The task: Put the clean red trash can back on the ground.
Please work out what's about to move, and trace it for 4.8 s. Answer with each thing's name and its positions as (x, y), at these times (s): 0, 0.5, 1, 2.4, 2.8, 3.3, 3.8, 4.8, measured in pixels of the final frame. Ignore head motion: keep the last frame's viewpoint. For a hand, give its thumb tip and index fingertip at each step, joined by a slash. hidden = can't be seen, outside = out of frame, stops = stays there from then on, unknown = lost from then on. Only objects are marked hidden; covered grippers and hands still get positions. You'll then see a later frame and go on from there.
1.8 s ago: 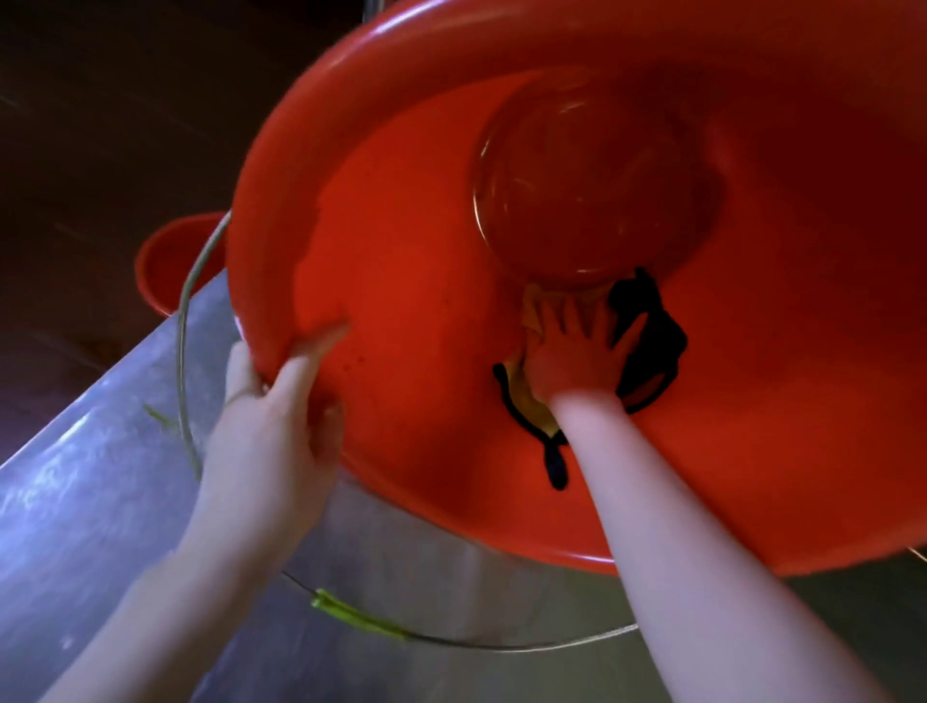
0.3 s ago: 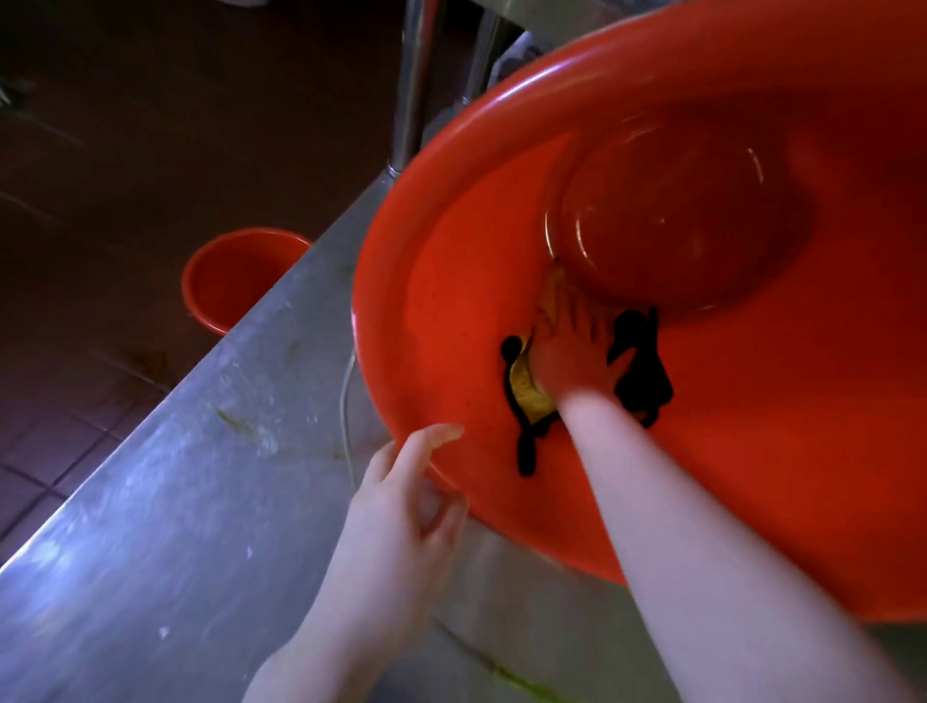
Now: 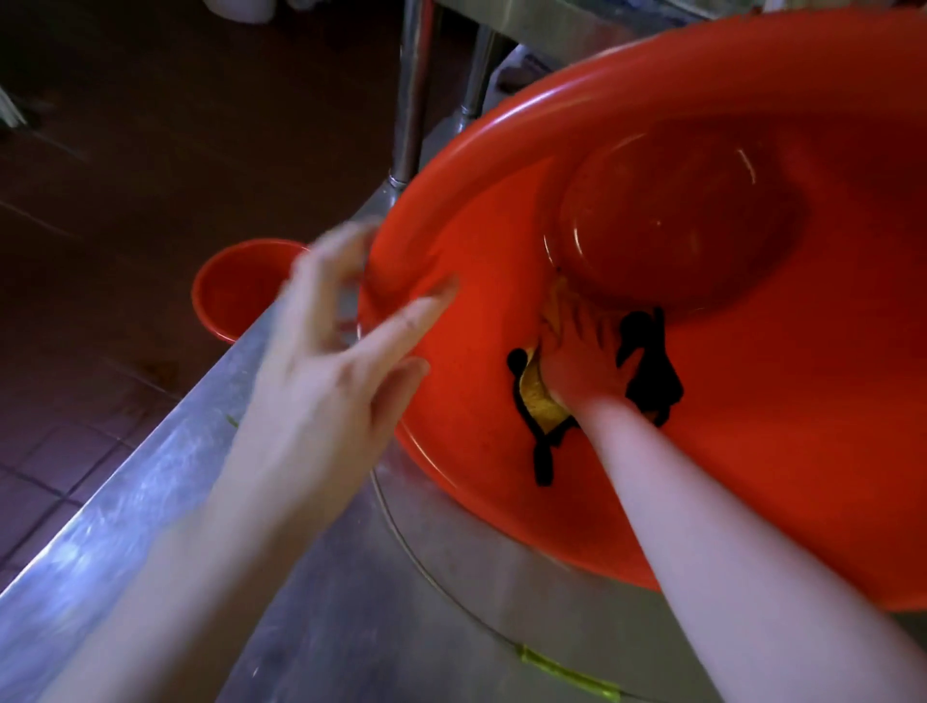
large red plastic bucket with wire handle: (674, 304) (681, 317) (673, 292) (646, 289) (632, 291) (617, 291) (624, 278) (703, 223)
yellow and black cleaning cloth: (591, 377) (581, 446) (603, 374) (635, 378) (516, 449) (515, 408) (531, 351) (649, 248)
left hand: (407, 344)/(427, 291) (432, 409)/(436, 327) (452, 435)/(458, 369) (410, 421)/(404, 337) (420, 437)/(401, 365) (411, 443)/(400, 380) (419, 438)/(408, 376) outside
right hand: (545, 325)/(563, 295) (532, 391)/(540, 348) (560, 328)/(577, 300) (571, 340)/(570, 305) (454, 416)/(461, 352) (458, 377)/(467, 318) (497, 302)/(513, 265) (709, 168)/(714, 104)

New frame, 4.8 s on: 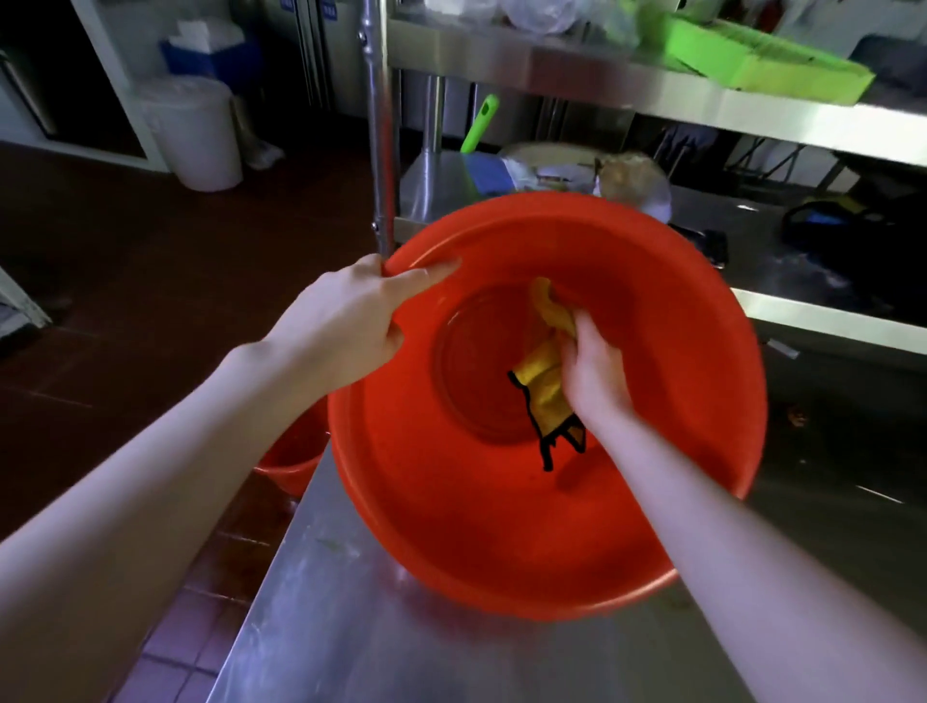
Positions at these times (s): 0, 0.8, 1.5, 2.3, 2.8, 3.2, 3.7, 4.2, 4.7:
large red plastic bucket with wire handle: (547, 403) (553, 322) (556, 317) (560, 326) (556, 331) (563, 323) (561, 306) stops
yellow and black cleaning cloth: (550, 380) (489, 361) (498, 337) (425, 383) (552, 405) (546, 356) (490, 345) (471, 373) (471, 376)
left hand: (394, 321)/(456, 246) (395, 275)/(427, 207) (386, 292)/(419, 226) (393, 301)/(421, 233) (398, 298)/(428, 229) (392, 304)/(421, 233) (390, 310)/(419, 237) (391, 307)/(421, 236) (400, 303)/(429, 237)
right hand: (567, 336)/(562, 300) (476, 406)/(455, 374) (483, 349)/(463, 315) (438, 389)/(428, 380) (540, 387)/(535, 372) (527, 332)/(517, 317) (448, 338)/(441, 317) (437, 366)/(430, 341) (440, 370)/(432, 336)

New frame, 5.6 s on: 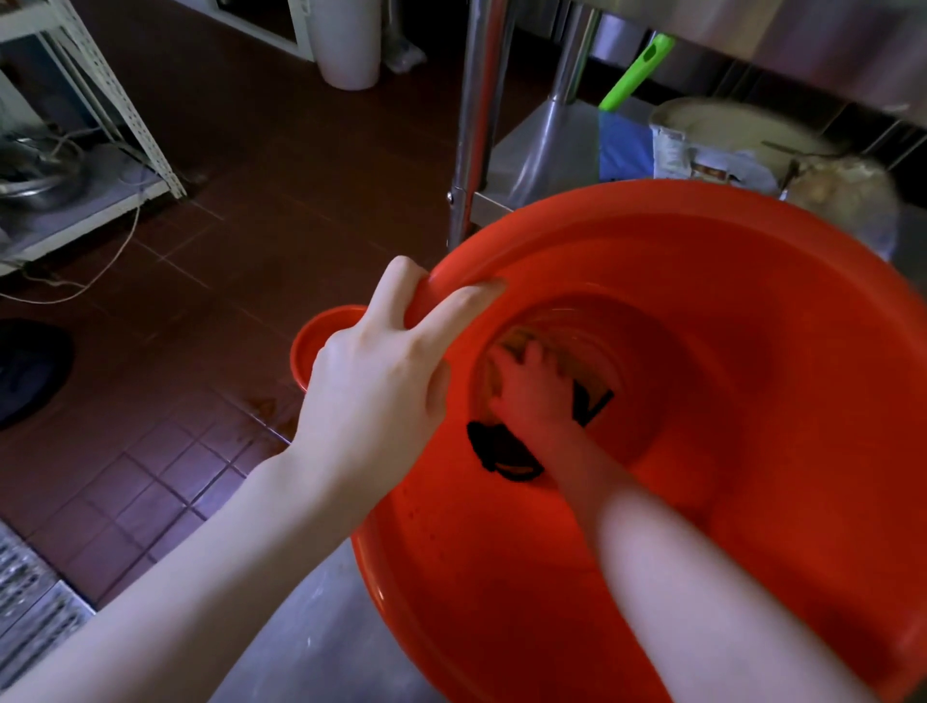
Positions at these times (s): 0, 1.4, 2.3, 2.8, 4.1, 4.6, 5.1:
large red plastic bucket with wire handle: (645, 449) (719, 534) (644, 477) (635, 457) (636, 460) (564, 417) (510, 516)
yellow and black cleaning cloth: (533, 409) (575, 458) (600, 400) (540, 479) (611, 459) (801, 505) outside
left hand: (415, 351)/(485, 281) (486, 385)/(562, 312) (415, 363)/(486, 285) (412, 369)/(473, 284) (407, 383)/(468, 293) (411, 423)/(385, 310) (410, 513)/(356, 407)
right hand: (498, 390)/(496, 349) (557, 477)/(528, 433) (612, 357)/(600, 315) (581, 473)/(579, 441) (624, 423)/(590, 388) (920, 491)/(819, 405) outside

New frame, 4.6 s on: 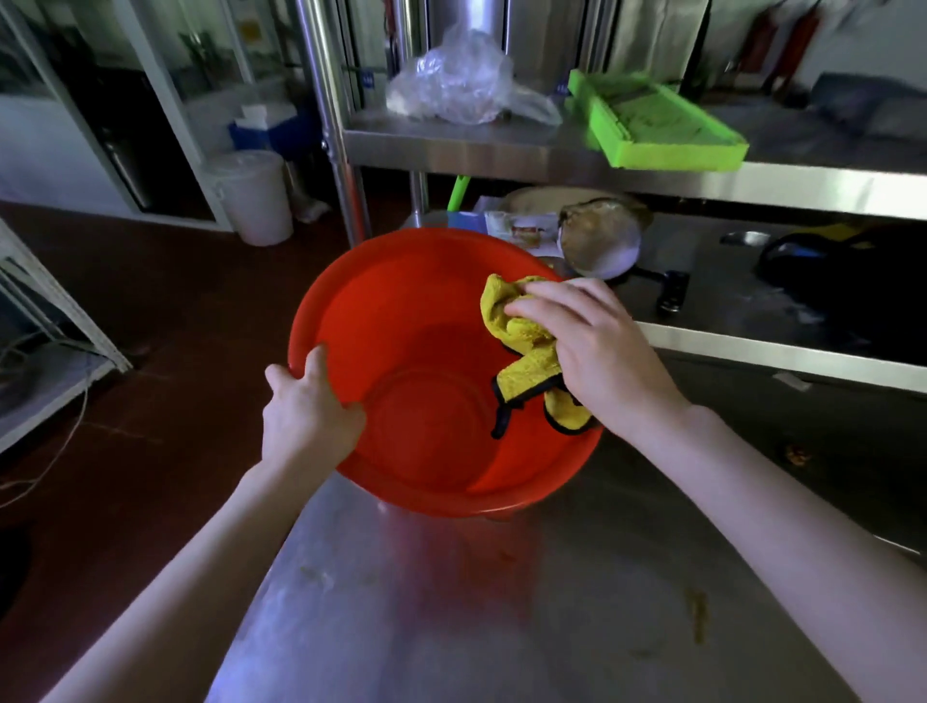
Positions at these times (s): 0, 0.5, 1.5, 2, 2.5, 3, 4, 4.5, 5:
large red plastic bucket with wire handle: (442, 374) (421, 432) (355, 481) (363, 489) (368, 475) (381, 481) (394, 492) (383, 476) (379, 481)
yellow and black cleaning cloth: (532, 352) (604, 434) (310, 472) (374, 452) (416, 452) (347, 458) (356, 480) (481, 433) (516, 450)
left hand: (350, 399)/(320, 341) (356, 434)/(314, 399) (260, 400)/(267, 377) (270, 405)/(278, 354) (268, 404)/(277, 357) (271, 409)/(285, 366) (317, 360)/(285, 326) (287, 432)/(288, 380) (271, 470)/(280, 414)
right hand: (566, 325)/(517, 304) (670, 424)/(613, 369) (285, 478)/(309, 403) (371, 415)/(388, 362) (393, 418)/(410, 374) (281, 452)/(294, 393) (288, 485)/(296, 421) (410, 406)/(419, 366) (513, 384)/(519, 370)

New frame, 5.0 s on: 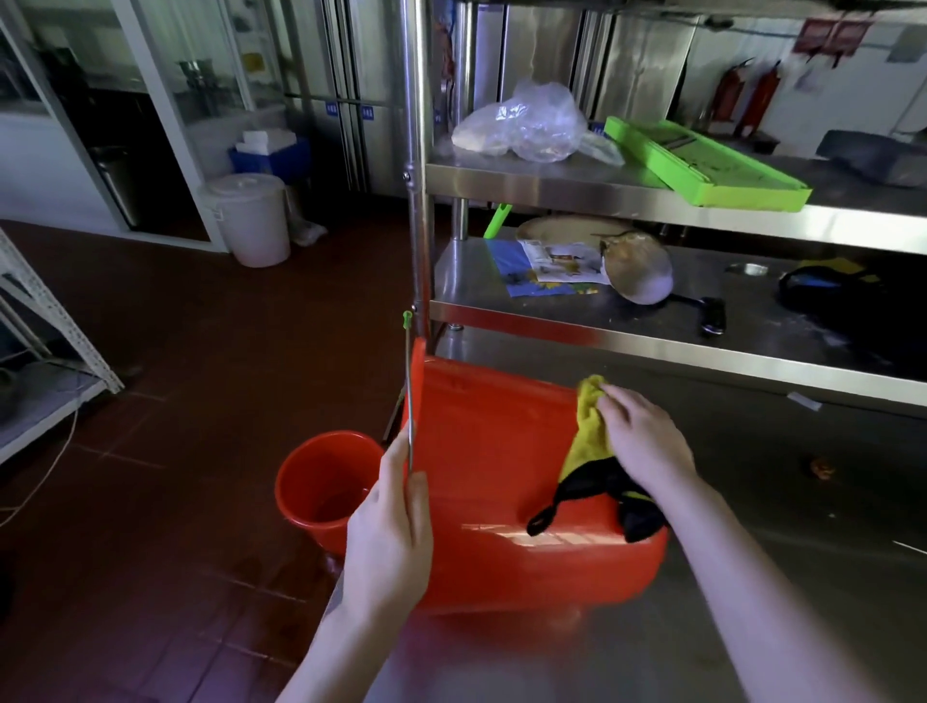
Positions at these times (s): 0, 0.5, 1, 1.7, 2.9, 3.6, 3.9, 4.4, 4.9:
large red plastic bucket with wire handle: (521, 486) (519, 482) (512, 487) (526, 481) (504, 501) (521, 488) (509, 483) (508, 495) (502, 506)
yellow and black cleaning cloth: (601, 461) (509, 447) (489, 440) (610, 479) (479, 470) (609, 471) (498, 454) (493, 449) (548, 489)
left hand: (418, 476)/(418, 424) (402, 478)/(403, 428) (388, 505)/(393, 457) (414, 440)/(401, 370) (393, 439)/(360, 368) (406, 479)/(400, 392) (394, 474)/(386, 392) (380, 514)/(366, 431) (383, 442)/(401, 352)
right hand: (600, 398)/(596, 387) (481, 402)/(480, 369) (437, 417)/(426, 381) (598, 426)/(616, 395) (407, 447)/(409, 402) (567, 402)/(567, 381) (439, 437)/(438, 394) (434, 416)/(429, 381) (496, 463)/(504, 421)

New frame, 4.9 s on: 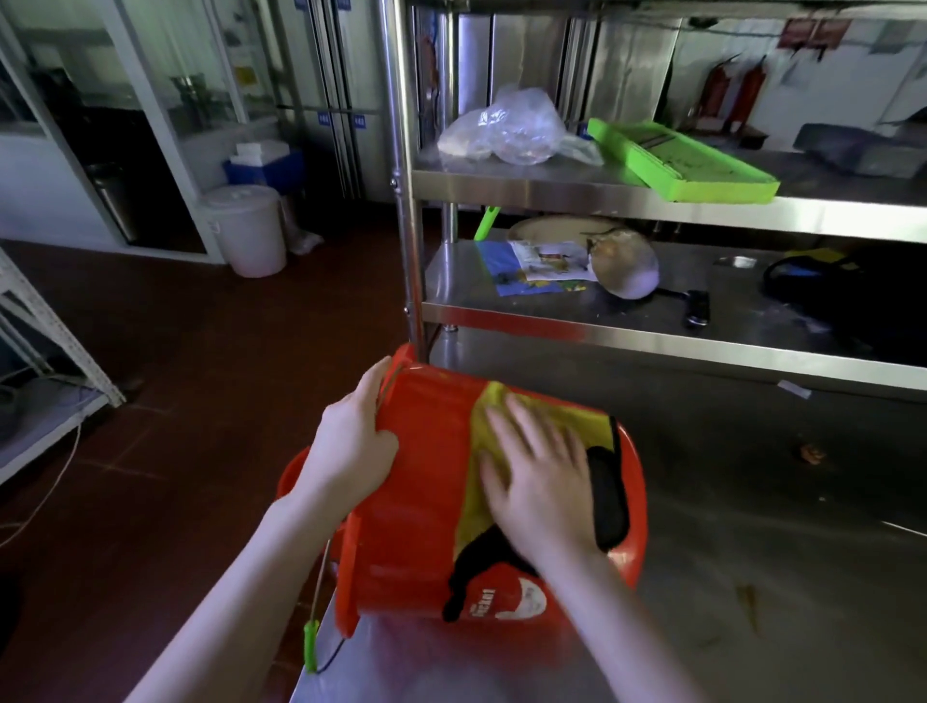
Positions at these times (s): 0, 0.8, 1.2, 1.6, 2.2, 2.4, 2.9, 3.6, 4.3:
large red plastic bucket with wire handle: (492, 496) (490, 502) (496, 493) (486, 517) (498, 510) (506, 505) (506, 495) (531, 466) (532, 469)
yellow and black cleaning cloth: (536, 478) (592, 476) (460, 452) (570, 474) (513, 490) (610, 501) (478, 473) (619, 462) (611, 457)
left hand: (376, 438)/(391, 351) (345, 517)/(382, 413) (329, 528)/(375, 425) (318, 562)/(357, 458) (402, 403)/(397, 363) (385, 481)/(377, 425) (398, 450)/(387, 418) (429, 488)/(424, 436) (430, 509)/(423, 454)
right hand: (486, 454)/(493, 414) (576, 412)/(574, 403) (401, 430)/(405, 387) (544, 408)/(540, 395) (450, 468)/(454, 418) (582, 445)/(589, 422) (417, 452)/(421, 410) (585, 410)/(586, 386) (586, 397)/(583, 379)

